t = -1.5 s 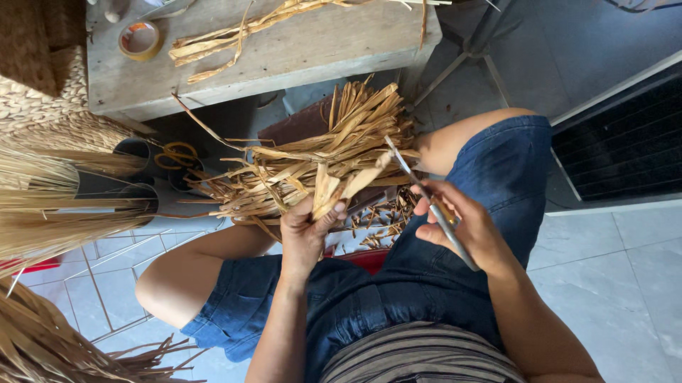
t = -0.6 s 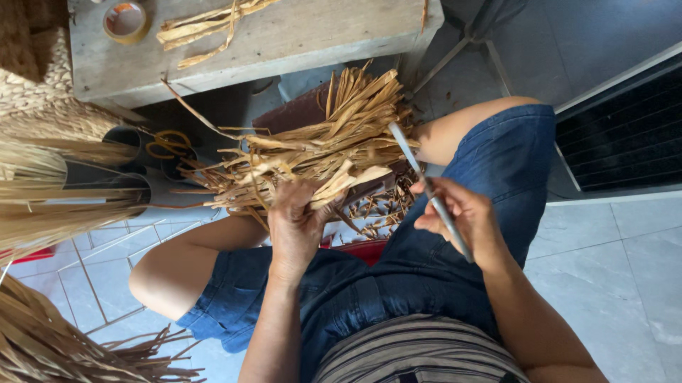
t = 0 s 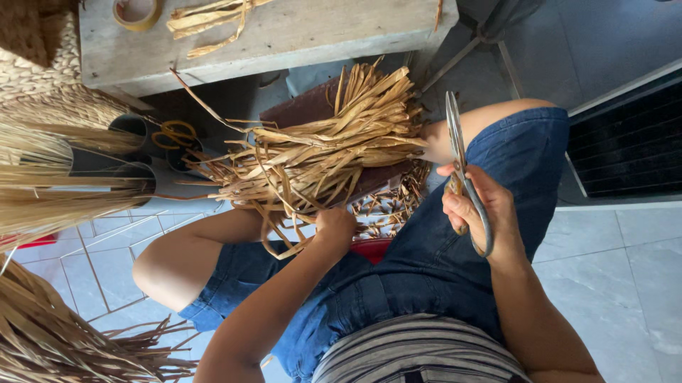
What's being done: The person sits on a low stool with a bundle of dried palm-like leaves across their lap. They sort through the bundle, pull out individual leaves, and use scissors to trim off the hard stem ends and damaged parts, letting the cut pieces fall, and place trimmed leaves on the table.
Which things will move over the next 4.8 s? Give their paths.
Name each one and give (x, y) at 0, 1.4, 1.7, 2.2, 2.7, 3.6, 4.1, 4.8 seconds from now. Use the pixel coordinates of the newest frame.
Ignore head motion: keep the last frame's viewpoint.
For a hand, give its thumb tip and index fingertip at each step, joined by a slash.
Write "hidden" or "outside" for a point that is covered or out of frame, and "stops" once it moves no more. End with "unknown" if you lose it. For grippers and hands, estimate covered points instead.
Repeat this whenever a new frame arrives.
large metal scissors: (462, 176) (448, 185) (435, 191) (434, 194) (416, 157) (351, 248) outside (452, 99)
small bunch of dried leaves: (298, 218) (320, 178) (329, 187) (355, 189) (415, 221) (202, 177) (243, 53) outside
left hand: (355, 225)/(349, 223) (330, 192)/(330, 187) (325, 205)/(325, 192) (361, 197)/(371, 169) (425, 230)/(431, 212) (111, 178)/(172, 162) (67, 21)/(107, 33) (306, 112)/(304, 106)
right hand: (447, 197)/(442, 173) (429, 217)/(432, 172) (420, 221)/(420, 178) (420, 228)/(420, 185) (431, 232)/(406, 176) (326, 263)/(320, 232) (449, 17)/outside (435, 113)/(445, 86)

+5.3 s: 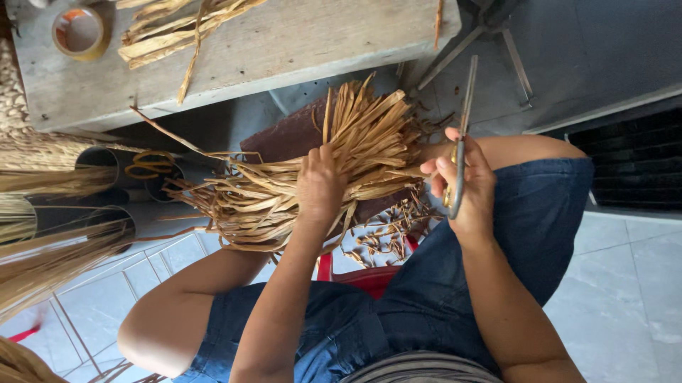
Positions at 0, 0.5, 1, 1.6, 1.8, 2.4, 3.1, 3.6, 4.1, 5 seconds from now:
large metal scissors: (461, 144) (441, 156) (382, 218) (365, 231) (367, 231) (395, 212) (416, 225) (404, 249) (394, 247) (435, 202)
thick bunch of dried leaves: hidden (318, 171) (320, 176) (283, 222) (257, 237) (280, 231) (322, 227) (337, 219) (346, 238) (321, 183)
left hand: (347, 169)/(333, 151) (328, 170)/(340, 158) (345, 175)/(344, 166) (328, 224)/(321, 218) (290, 244)/(287, 245) (295, 245)/(302, 234) (347, 234)/(352, 234) (351, 221)/(361, 219) (370, 241)/(381, 243) (349, 180)/(340, 170)
right hand: (441, 161)/(449, 131) (422, 181)/(429, 144) (369, 234)/(369, 213) (353, 249)/(352, 233) (356, 249)/(353, 232) (381, 230)/(379, 204) (403, 262)/(405, 215) (397, 291)/(402, 233) (388, 288)/(395, 234) (417, 225)/(418, 198)

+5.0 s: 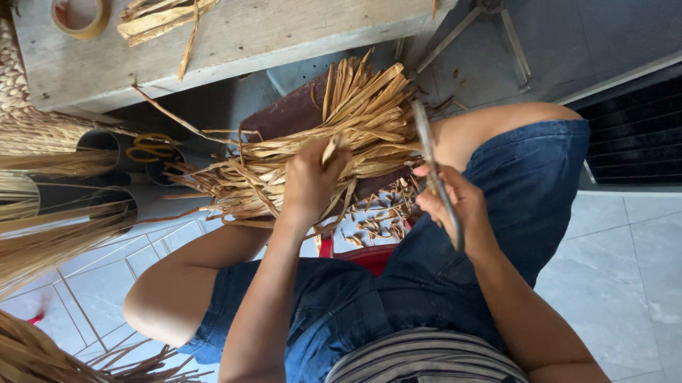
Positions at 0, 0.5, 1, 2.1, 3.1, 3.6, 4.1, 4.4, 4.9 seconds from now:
large metal scissors: (435, 176) (441, 167) (428, 175) (399, 174) (411, 177) (439, 169) (430, 164) stops
thick bunch of dried leaves: (322, 160) (330, 151) (325, 135) (327, 156) (337, 153) (329, 149) (339, 150) (343, 146) (347, 140)
left hand: (349, 155)/(340, 147) (365, 134)/(357, 125) (338, 137)/(333, 130) (343, 161)/(339, 146) (350, 155)/(341, 152) (345, 155)/(343, 148) (362, 150)/(355, 139) (374, 139)/(369, 120) (374, 135)/(365, 124)
right hand: (418, 199)/(418, 173) (428, 182)/(422, 167) (410, 197)/(414, 168) (387, 203)/(394, 163) (397, 208)/(410, 168) (416, 190)/(422, 167) (413, 178)/(412, 163) stops

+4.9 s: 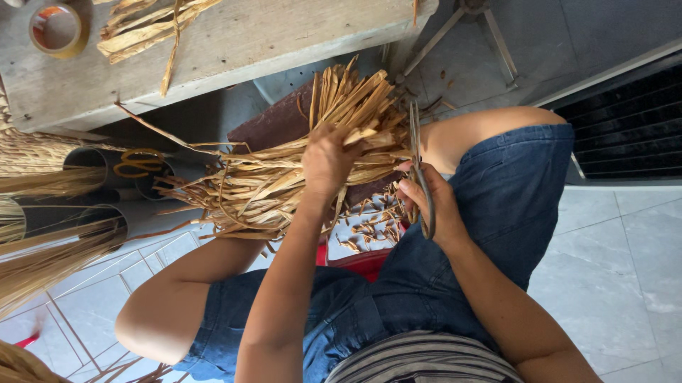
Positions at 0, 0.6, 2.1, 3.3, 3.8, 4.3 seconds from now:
large metal scissors: (418, 170) (404, 178) (422, 168) (388, 186) (375, 197) (373, 194)
thick bunch of dried leaves: (336, 147) (338, 153) (305, 143) (318, 189) (319, 191) (332, 194)
left hand: (363, 141)/(354, 130) (361, 154)/(350, 149) (326, 142)/(324, 137) (341, 186)/(327, 177) (339, 191)/(334, 176) (353, 190)/(353, 183)
right hand: (403, 183)/(401, 169) (387, 200)/(395, 171) (405, 183)/(404, 166) (368, 220)/(379, 177) (355, 232)/(373, 178) (354, 231)/(377, 176)

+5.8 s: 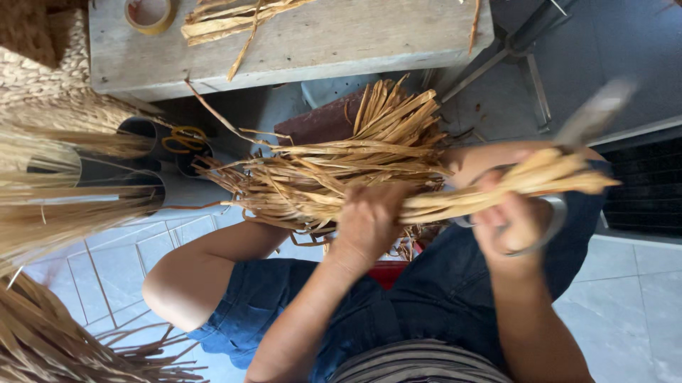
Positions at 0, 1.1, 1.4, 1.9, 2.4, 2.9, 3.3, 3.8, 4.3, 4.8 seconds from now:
large metal scissors: (554, 160) (474, 173) (420, 235) outside (457, 138) (495, 157) (489, 159) (424, 196) (416, 202) (417, 205)
thick bunch of dried leaves: (426, 205) (421, 168) (371, 148) outside (274, 9) stops
few dried leaf strips: hidden hidden hidden hidden hidden hidden (375, 161) (371, 174) (382, 197) (386, 196)
left hand: (404, 212)/(412, 185) (443, 195)/(437, 179) (404, 161)/(418, 150) (81, 8)/outside (270, 136)/(268, 126) (400, 183)/(399, 169) (385, 163)/(383, 159) (373, 183)/(380, 170) (398, 199)/(399, 189) (402, 200)/(403, 191)
right hand: (513, 197)/(525, 163) (455, 226)/(450, 162) (394, 226)/(393, 191) (457, 0)/outside (437, 145)/(449, 124) (468, 169)/(480, 147) (461, 173)/(476, 147) (402, 230)/(427, 178) (391, 238)/(423, 183) (396, 238)/(427, 188)

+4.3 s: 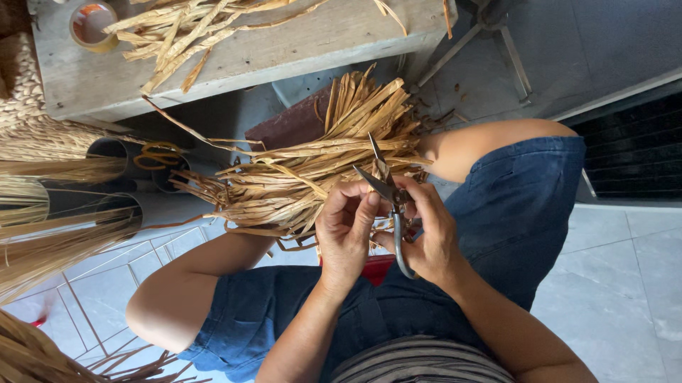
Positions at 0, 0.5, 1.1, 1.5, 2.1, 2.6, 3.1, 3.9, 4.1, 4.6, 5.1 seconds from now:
large metal scissors: (392, 198) (394, 200) (455, 187) (474, 170) (434, 177) (441, 173) (440, 171) (411, 192) (431, 178) (445, 170) (402, 185)
few dried leaf strips: (357, 197) (360, 195) (344, 189) (368, 176) (353, 173) (347, 170) (347, 151) (344, 170) (350, 156) (347, 150) (341, 165)
left hand: (373, 197)/(373, 186) (376, 198)/(377, 188) (375, 188)/(358, 170) (396, 167)/(400, 156) (366, 170)/(369, 163) (382, 145)/(378, 134) (359, 149)/(357, 136) (364, 168)/(357, 165) (363, 153)/(357, 143) (378, 129)/(368, 128) (358, 168)/(350, 158)
right hand: (372, 236)/(396, 178) (376, 236)/(402, 183) (424, 208)/(443, 171) (449, 185)/(456, 160) (414, 200)/(429, 165) (420, 191)/(429, 162) (420, 191)/(428, 163) (395, 220)/(405, 181) (412, 205)/(420, 177) (430, 183)/(429, 166) (385, 211)/(407, 171)

